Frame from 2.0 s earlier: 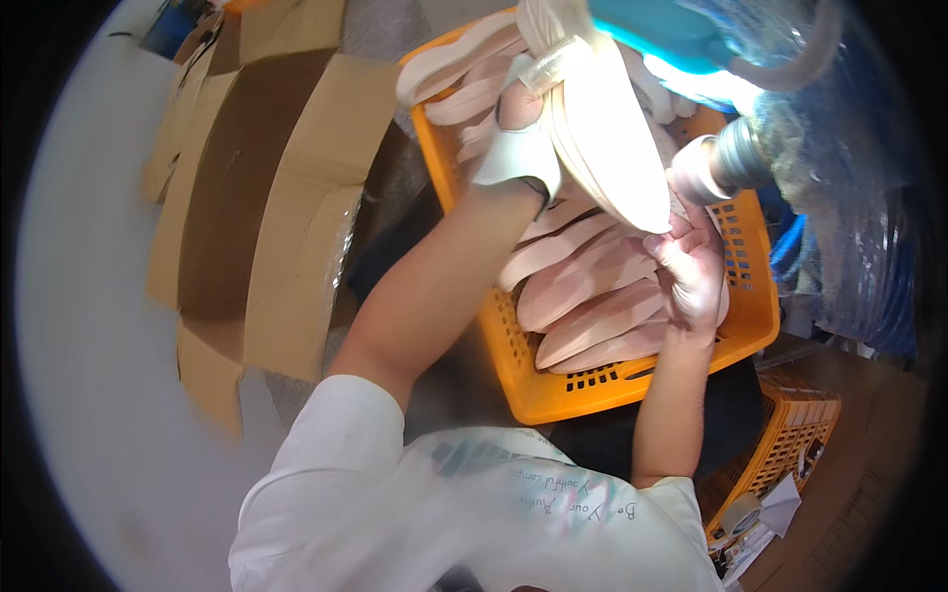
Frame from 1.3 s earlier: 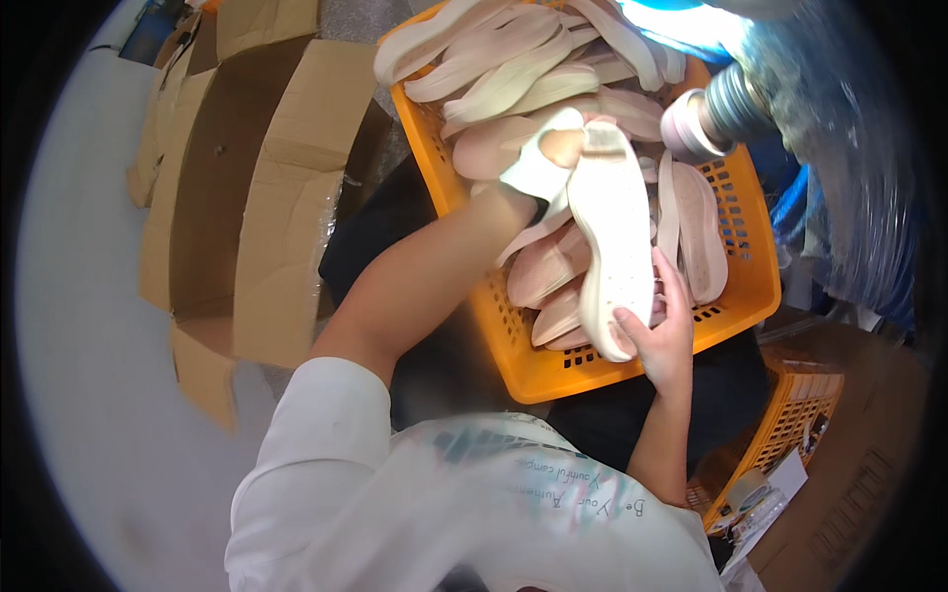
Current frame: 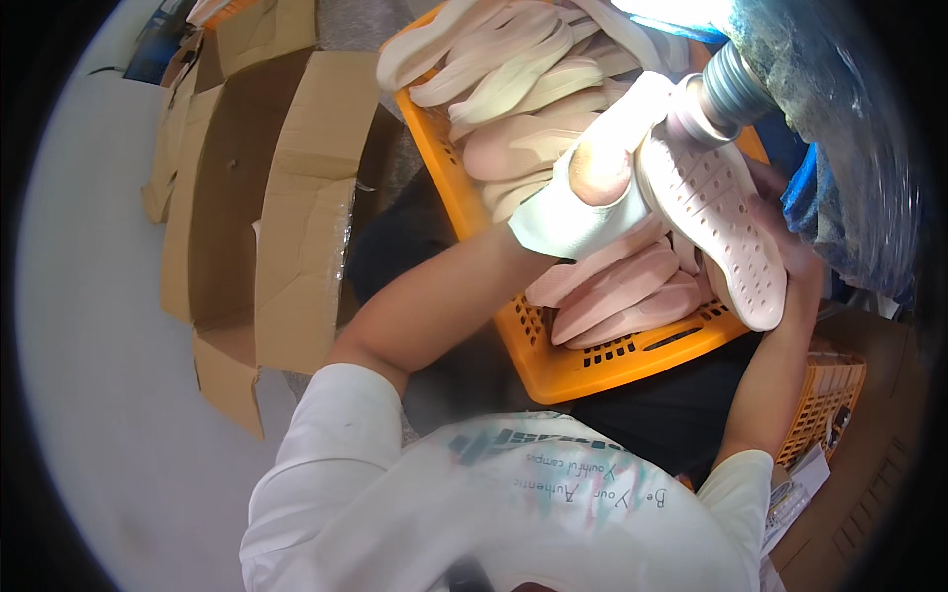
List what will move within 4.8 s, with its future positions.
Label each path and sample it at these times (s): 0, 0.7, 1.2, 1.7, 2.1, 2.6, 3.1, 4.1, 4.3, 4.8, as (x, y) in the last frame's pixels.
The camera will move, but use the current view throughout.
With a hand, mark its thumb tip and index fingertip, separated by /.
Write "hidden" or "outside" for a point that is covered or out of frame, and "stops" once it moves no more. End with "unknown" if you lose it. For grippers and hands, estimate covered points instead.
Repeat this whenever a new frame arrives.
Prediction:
pale pink shoe sole: (713, 222) (723, 227) (699, 221) (671, 163) (694, 139) (696, 236) (697, 156) (661, 209) (708, 238) (456, 93)
left hand: (646, 116)/(690, 99) (672, 143)/(698, 127) (652, 148)/(675, 138) (620, 120)/(633, 88) (675, 108)/(682, 62) (658, 143)/(672, 109) (640, 54)/(645, 42) (561, 61)/(619, 68) (634, 93)/(683, 106) (449, 41)/(504, 33)
right hand: (748, 202)/(734, 158) (764, 228)/(758, 203) (738, 211)/(724, 186) (723, 117)/(727, 96) (755, 129)/(767, 113) (694, 363)/(730, 308) (747, 239)/(728, 187) (726, 351)/(728, 281) (768, 382)/(770, 309) (671, 224)/(665, 192)

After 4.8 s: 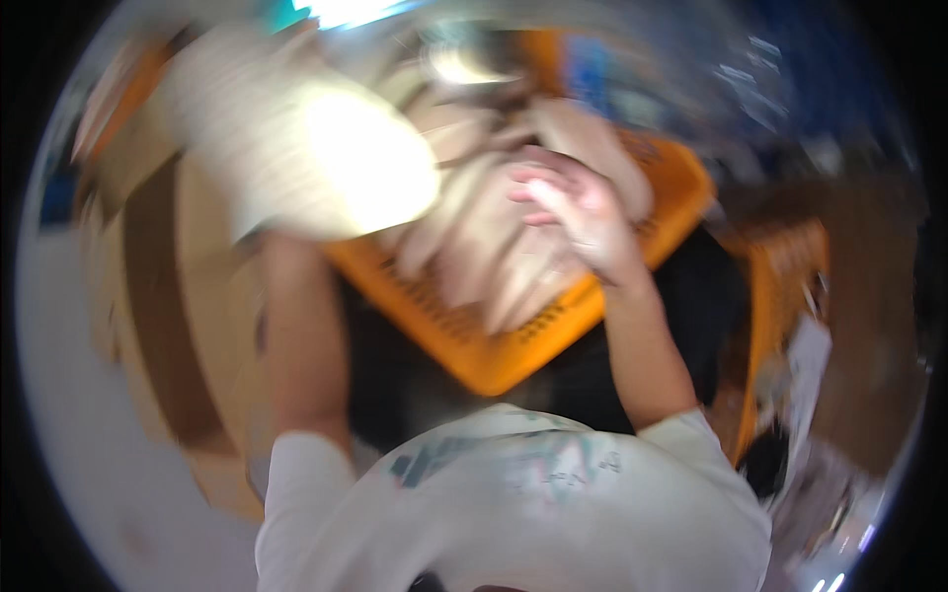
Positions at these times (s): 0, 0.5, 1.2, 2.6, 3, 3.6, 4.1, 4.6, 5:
pale pink shoe sole: (311, 141) hidden hidden hidden hidden (184, 329) stops
pale pink shoe sole: (481, 239) (481, 239) (481, 239) (481, 239) (481, 239) (481, 239) (508, 202) (483, 150) (508, 115)
left hand: (280, 100)/(324, 71) (284, 93)/(322, 73) (311, 105)/(342, 92) (312, 114)/(347, 96) (314, 121)/(354, 101) (474, 142)/(482, 135) (477, 144)/(465, 134) (364, 63)/(412, 43) (402, 65)/(445, 43)
right hand: (535, 177)/(523, 150) (782, 498)/(781, 499) (756, 455)/(757, 458) (735, 474)/(744, 486) (752, 456)/(757, 469) (691, 297)/(696, 264) (598, 190)/(590, 153) (597, 184)/(586, 156) (638, 153)/(624, 130)

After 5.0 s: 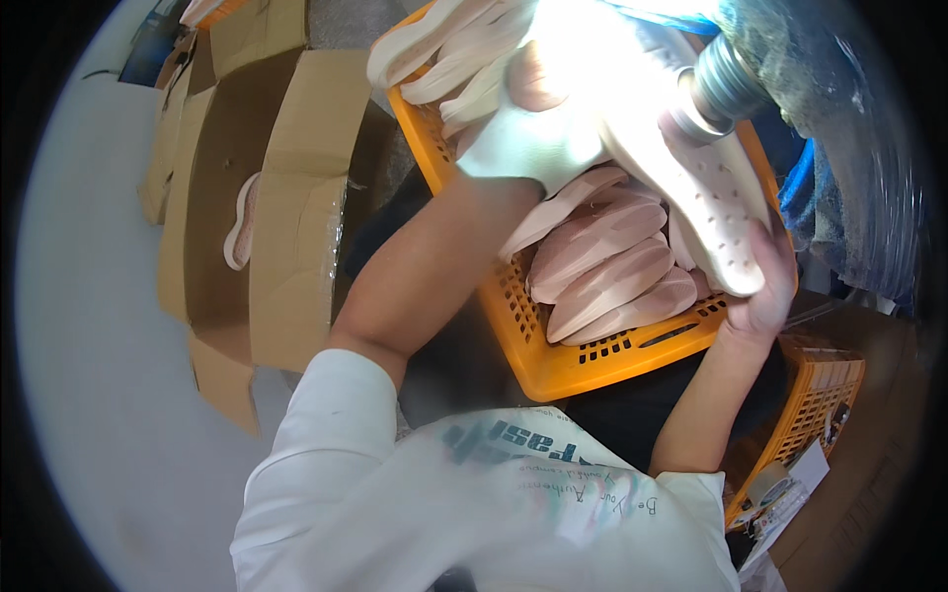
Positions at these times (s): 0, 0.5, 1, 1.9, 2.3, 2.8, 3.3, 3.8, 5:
pale pink shoe sole: (674, 155) (705, 211) (704, 216) (708, 228) (674, 201) (695, 135) (681, 245) (679, 130) (240, 227)
left hand: (592, 60)/(632, 57) (632, 96)/(668, 95) (643, 103)/(673, 78) (662, 107)/(688, 93) (618, 109)/(633, 88) (690, 142)/(699, 89) (663, 148)/(678, 123) (626, 43)/(634, 31) (442, 20)/(469, 17)
right hand: (755, 236)/(748, 208) (738, 218)/(731, 172) (740, 224)/(728, 181) (749, 229)/(741, 185) (719, 149)/(710, 124) (763, 131)/(747, 104) (666, 370)/(706, 316) (740, 202)/(710, 158) (690, 197)/(694, 157)

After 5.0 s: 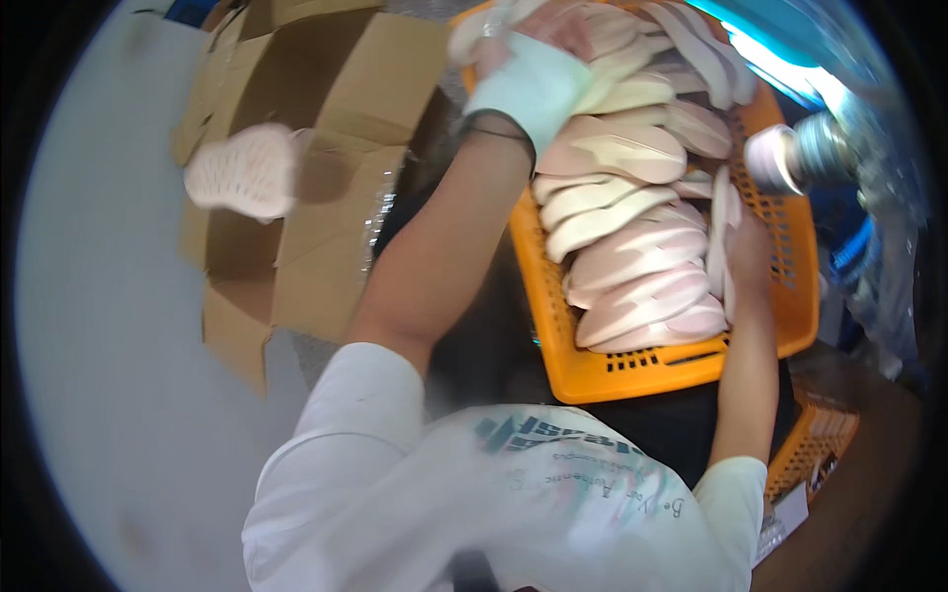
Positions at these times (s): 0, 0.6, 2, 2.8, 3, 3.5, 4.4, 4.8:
pale pink shoe sole: (730, 237) (693, 221) (769, 255) (767, 264) (749, 262) (750, 191) (737, 264) (754, 168)
left hand: (545, 12)/(569, 16) (674, 90)/(692, 97) (728, 133)/(757, 129) (744, 141)/(767, 131) (726, 145)/(750, 126) (711, 122)/(729, 95) (740, 144)/(758, 129) (698, 50)/(714, 48)
right hand: (730, 229)/(740, 193) (734, 268)/(734, 233) (791, 249)/(781, 222) (796, 267)/(781, 237) (783, 235)/(778, 212) (782, 140)/(770, 115) (713, 371)/(749, 311) (778, 243)/(773, 200)

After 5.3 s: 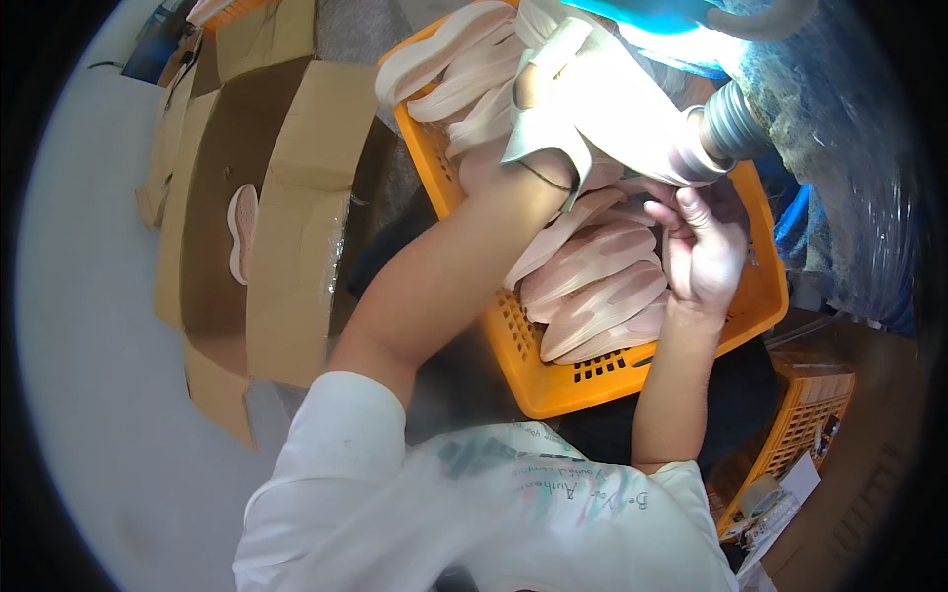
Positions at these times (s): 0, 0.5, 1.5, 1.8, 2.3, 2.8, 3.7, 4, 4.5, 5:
pale pink shoe sole: (622, 104) (678, 251) (238, 257) stops
pale pink shoe sole: hidden hidden (673, 211) (622, 262) (702, 228) (707, 231) (727, 247) (713, 251) (676, 247) (675, 170)
left hand: (557, 36)/(584, 35) (626, 124)/(652, 120) (609, 119)/(620, 139) (623, 156)/(635, 156) (626, 105)/(663, 106) (621, 105)/(688, 129) (676, 140)/(700, 114) (676, 148)/(700, 114) (653, 178)/(674, 127) (642, 97)/(655, 59)
right hand: (682, 192)/(684, 153) (726, 393)/(732, 322) (663, 226)/(686, 212) (641, 306)/(667, 262) (753, 291)/(747, 259) (755, 214)/(750, 182) (764, 241)/(774, 227) (754, 258)/(741, 241) (710, 207)/(699, 192) (705, 117)/(705, 88)

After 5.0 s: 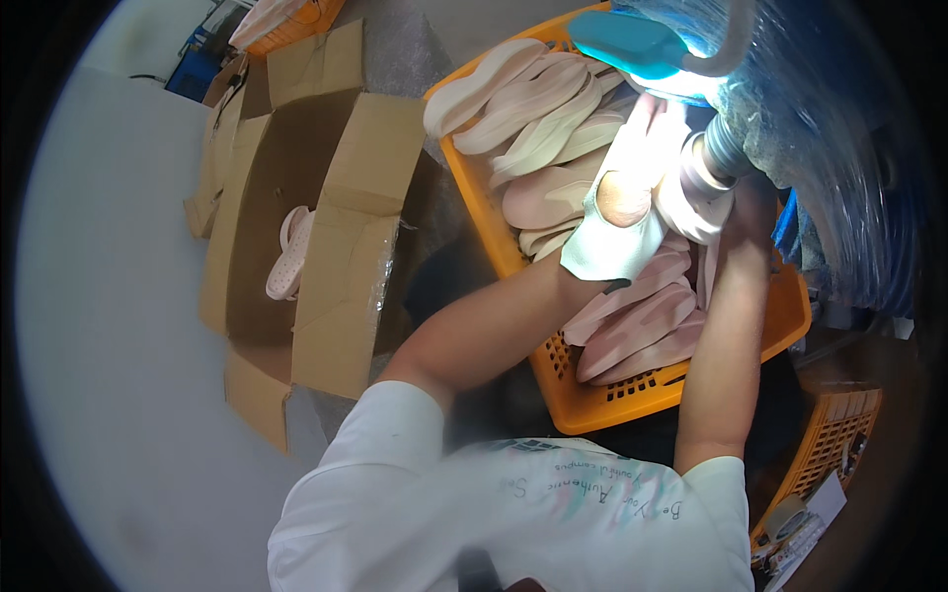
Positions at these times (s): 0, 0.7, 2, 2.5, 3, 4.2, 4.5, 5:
pale pink shoe sole: (693, 192) (702, 274) (580, 135) (275, 258) (275, 258) hidden hidden hidden
pale pink shoe sole: (621, 290) (621, 290) (621, 290) (621, 290) (627, 278) (672, 206) (710, 257) (720, 264)
left hand: (658, 127)/(670, 90) (678, 174)/(698, 165) (509, 95)/(550, 76) (559, 100)/(584, 114) (641, 216)/(645, 224) (621, 140)/(647, 131) (660, 162)/(687, 149) (673, 206)/(698, 149)
right hand: (722, 141)/(721, 113) (697, 389)/(724, 340) (657, 252)/(665, 213) (674, 290)/(676, 257) (680, 277)/(664, 238) (745, 265)/(735, 240) (742, 250)/(732, 212) (755, 251)/(746, 217)

